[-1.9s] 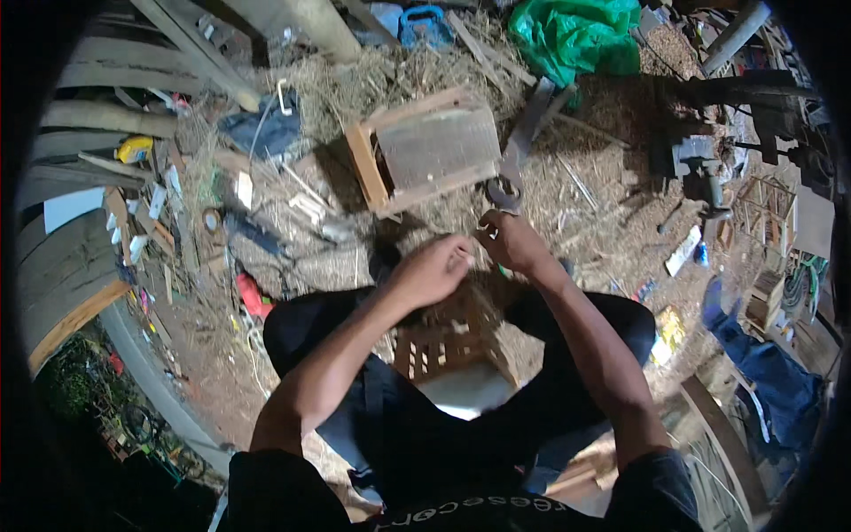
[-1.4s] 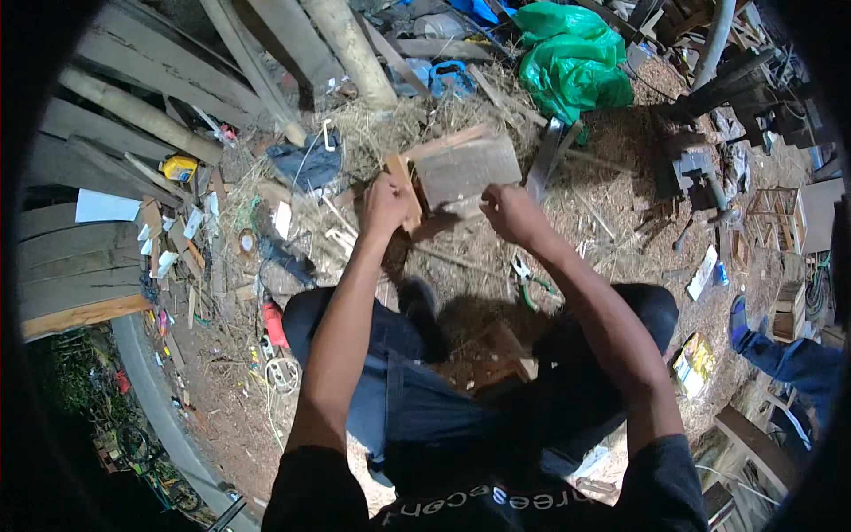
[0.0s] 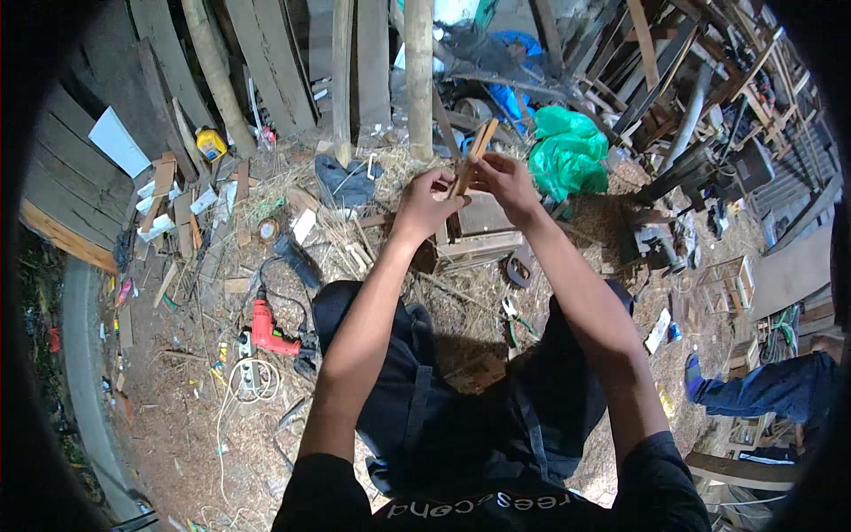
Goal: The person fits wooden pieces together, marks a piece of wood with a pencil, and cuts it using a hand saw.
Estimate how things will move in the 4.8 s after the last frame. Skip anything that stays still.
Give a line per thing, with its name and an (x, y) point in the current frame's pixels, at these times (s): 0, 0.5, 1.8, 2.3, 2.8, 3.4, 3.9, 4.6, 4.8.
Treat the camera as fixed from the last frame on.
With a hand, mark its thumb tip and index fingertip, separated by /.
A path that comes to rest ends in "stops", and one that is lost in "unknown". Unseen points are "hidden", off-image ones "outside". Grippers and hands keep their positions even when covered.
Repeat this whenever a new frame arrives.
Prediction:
flat wooden slat: (472, 157) (477, 146) (465, 174) (465, 173) (431, 169) (434, 220) (432, 220) (434, 141) (436, 145)
flat wooden slat: (480, 156) (494, 142) (473, 174) (474, 170) (477, 165) (473, 206) (472, 208) hidden hidden
left hand: (461, 200)/(450, 183) (473, 188)/(459, 161) (440, 152)/(448, 144) (445, 151)/(448, 144) (435, 153)/(435, 160) (441, 239)/(426, 239) (438, 234)/(424, 230) (444, 167)/(446, 156) (449, 172)/(451, 163)
right hand: (473, 158)/(468, 161) (489, 158)/(475, 148) (476, 164)/(460, 161) (477, 176)/(469, 166) (481, 188)/(490, 183) (481, 224)/(490, 214) (475, 225)/(489, 206) (463, 172)/(461, 165) (461, 175)/(459, 172)

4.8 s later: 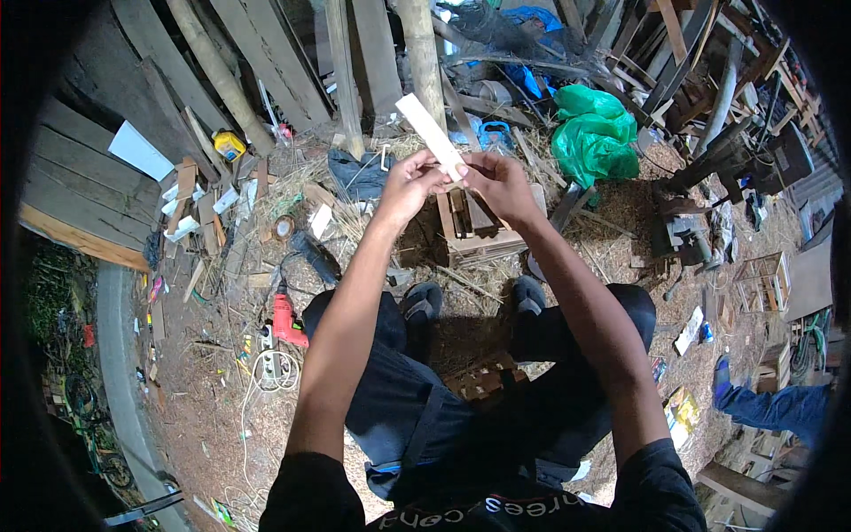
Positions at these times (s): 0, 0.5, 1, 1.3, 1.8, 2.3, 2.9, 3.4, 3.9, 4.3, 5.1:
flat wooden slat: (431, 138) (494, 200) (494, 200) (494, 200) (494, 200) (494, 200) (492, 197) (518, 126) (485, 148) (482, 146) (486, 139)
short pale wooden piece with rounded end: hidden hidden hidden hidden (384, 250) (382, 244) (437, 197) (463, 142) (467, 144) (470, 146) (478, 141)
left hand: (445, 167)/(448, 157) (419, 247)/(421, 243) (404, 262)/(406, 257) (384, 250)/(386, 245) (378, 251)/(377, 241) (376, 241)/(376, 242) (421, 186)/(420, 181) (433, 142)/(433, 133) (420, 141)/(425, 129) (443, 152)/(443, 126) (463, 150)/(455, 121)
right hand: (459, 169)/(460, 164) (462, 226)/(470, 224) (447, 247)/(448, 240) (420, 266)/(419, 263) (395, 272)/(394, 272) (411, 263)/(413, 263) (492, 211)/(508, 198) (527, 146)/(532, 140) (500, 171)/(503, 141) (499, 174)/(497, 135) (503, 176)/(501, 142)

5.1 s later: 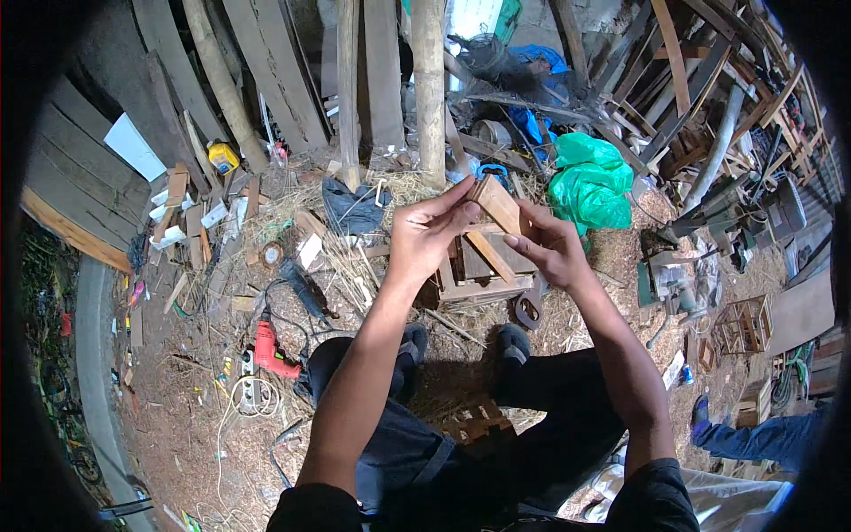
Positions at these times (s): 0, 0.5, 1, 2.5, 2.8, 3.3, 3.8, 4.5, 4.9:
flat wooden slat: (499, 206) (491, 216) (494, 215) (482, 208) (484, 204) (485, 207) (484, 213) (479, 219) (467, 212)
short pale wooden piece with rounded end: (487, 202) (479, 209) (482, 208) (472, 202) (475, 197) (484, 209) (477, 219) (485, 212) (478, 205)
left hand: (473, 212)/(466, 179) (476, 226)/(469, 187) (474, 217)/(469, 189) (454, 192)/(456, 186) (454, 192)/(454, 182) (466, 206)/(464, 174) (473, 205)/(463, 182) (471, 196)/(469, 184) (448, 193)/(452, 181)
right hand: (508, 239)/(508, 202) (499, 254)/(491, 213) (504, 251)/(499, 213) (489, 248)/(511, 205) (495, 239)/(504, 217) (506, 242)/(507, 222) (504, 241)/(499, 223) (495, 240)/(500, 234) (490, 236)/(502, 226)

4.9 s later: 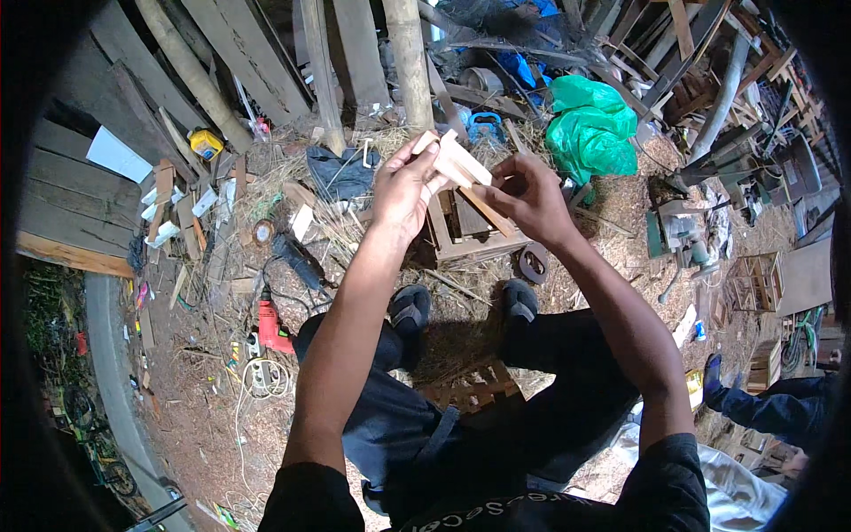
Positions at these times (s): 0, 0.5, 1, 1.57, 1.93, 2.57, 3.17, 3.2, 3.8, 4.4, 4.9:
flat wooden slat: (455, 166) (455, 158) (441, 162) (429, 159) (432, 158) (476, 155) (479, 155) (478, 154) (472, 150) (468, 157) (464, 185)
short pale wooden piece with rounded end: (467, 157) (492, 137) (471, 139) (430, 151) (427, 153) (471, 146) (473, 144) (473, 143) (470, 147) (431, 140) (438, 171)
left hand: (432, 147)/(436, 133) (416, 138)/(423, 122) (419, 138)/(423, 137) (408, 151)/(407, 127) (419, 163)/(411, 123) (459, 138)/(453, 131) (456, 139)/(453, 136) (456, 138)/(453, 135) (477, 163)/(465, 124) (393, 136)/(396, 106) (399, 171)/(407, 127)
right hand: (482, 191)/(496, 178) (499, 165)/(507, 165) (486, 165)/(488, 168) (449, 180)/(451, 165) (463, 183)/(464, 159) (489, 172)/(492, 146) (492, 169)/(500, 151) (492, 169)/(499, 150) (496, 180)/(500, 166) (517, 166)/(500, 128) (507, 199)/(475, 202)

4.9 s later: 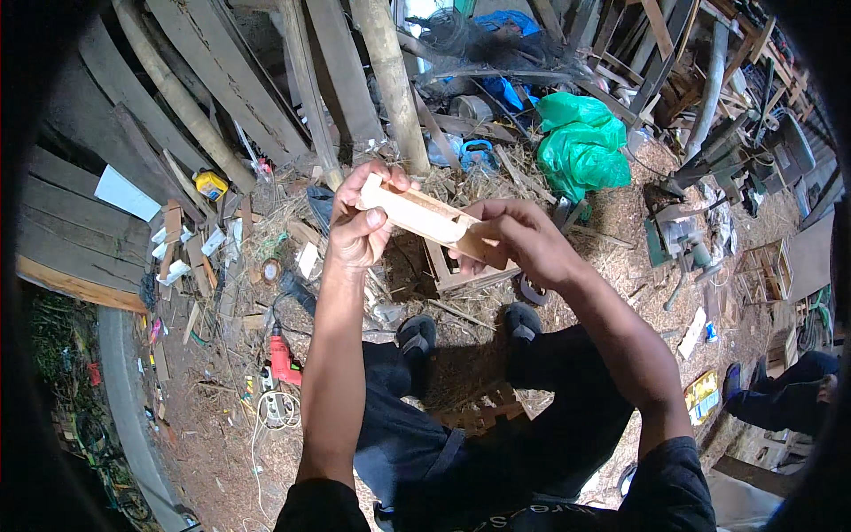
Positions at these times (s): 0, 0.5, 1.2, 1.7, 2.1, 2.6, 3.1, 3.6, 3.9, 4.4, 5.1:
flat wooden slat: (439, 223) (437, 228) (452, 230) (477, 183) (477, 186) (464, 213) (468, 247) (468, 259) (464, 263) (457, 227) (458, 230)
short pale wooden piece with rounded end: (414, 213) (412, 218) (439, 229) (454, 179) (455, 183) (463, 200) (465, 228) (464, 239) (461, 242) (456, 218) (448, 212)
left hand: (376, 218)/(381, 174) (381, 225)/(387, 178) (422, 253)/(429, 198) (446, 183)/(446, 172) (450, 182)/(450, 175) (459, 217)/(459, 202) (468, 238)/(454, 232) (464, 242)/(453, 237) (464, 242)/(455, 236) (456, 237)/(445, 229) (445, 213)/(449, 200)
right hand: (481, 233)/(454, 237) (475, 237)/(451, 238) (479, 251)/(472, 249) (492, 205)/(486, 190) (494, 210)/(488, 193) (484, 203)/(479, 166) (482, 213)/(476, 195) (479, 211)/(472, 193) (478, 210)/(469, 193) (475, 221)/(470, 191) (482, 186)/(483, 153)

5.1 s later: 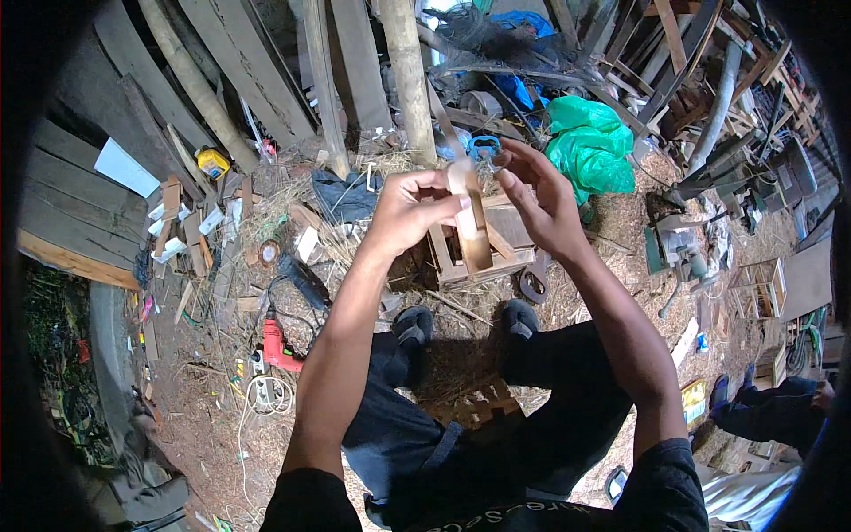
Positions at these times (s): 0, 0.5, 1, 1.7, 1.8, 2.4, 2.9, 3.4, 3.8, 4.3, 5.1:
flat wooden slat: (472, 219) (432, 175) (403, 223) (407, 256) (405, 252) (426, 162) (450, 175) stops
short pale wooden piece with rounded end: (463, 201) (405, 161) (389, 215) (391, 254) (389, 250) (394, 159) (414, 163) (430, 165) (429, 165) (425, 165) (420, 165)
black pencil: hidden hidden hidden (456, 226) (456, 225) (531, 149) (579, 218) (562, 219) (552, 223) (544, 231) (597, 192)
left hand: (461, 202)/(464, 189) (397, 156)/(400, 152) (389, 212)/(386, 208) (390, 253)/(386, 252) (387, 251)/(384, 250) (385, 158)/(385, 160) (404, 162)/(403, 153) (417, 162)/(414, 150) (421, 161)/(414, 146) unknown
right hand: (501, 178)/(503, 146) (489, 179)/(477, 185) (456, 255)/(463, 260) (446, 254)/(452, 251) (448, 253)/(453, 251) (504, 169)/(502, 179) (524, 214)/(525, 196) (509, 208)/(517, 184) (506, 208)/(511, 180) (498, 217)/(504, 188) (545, 177)/(545, 158)

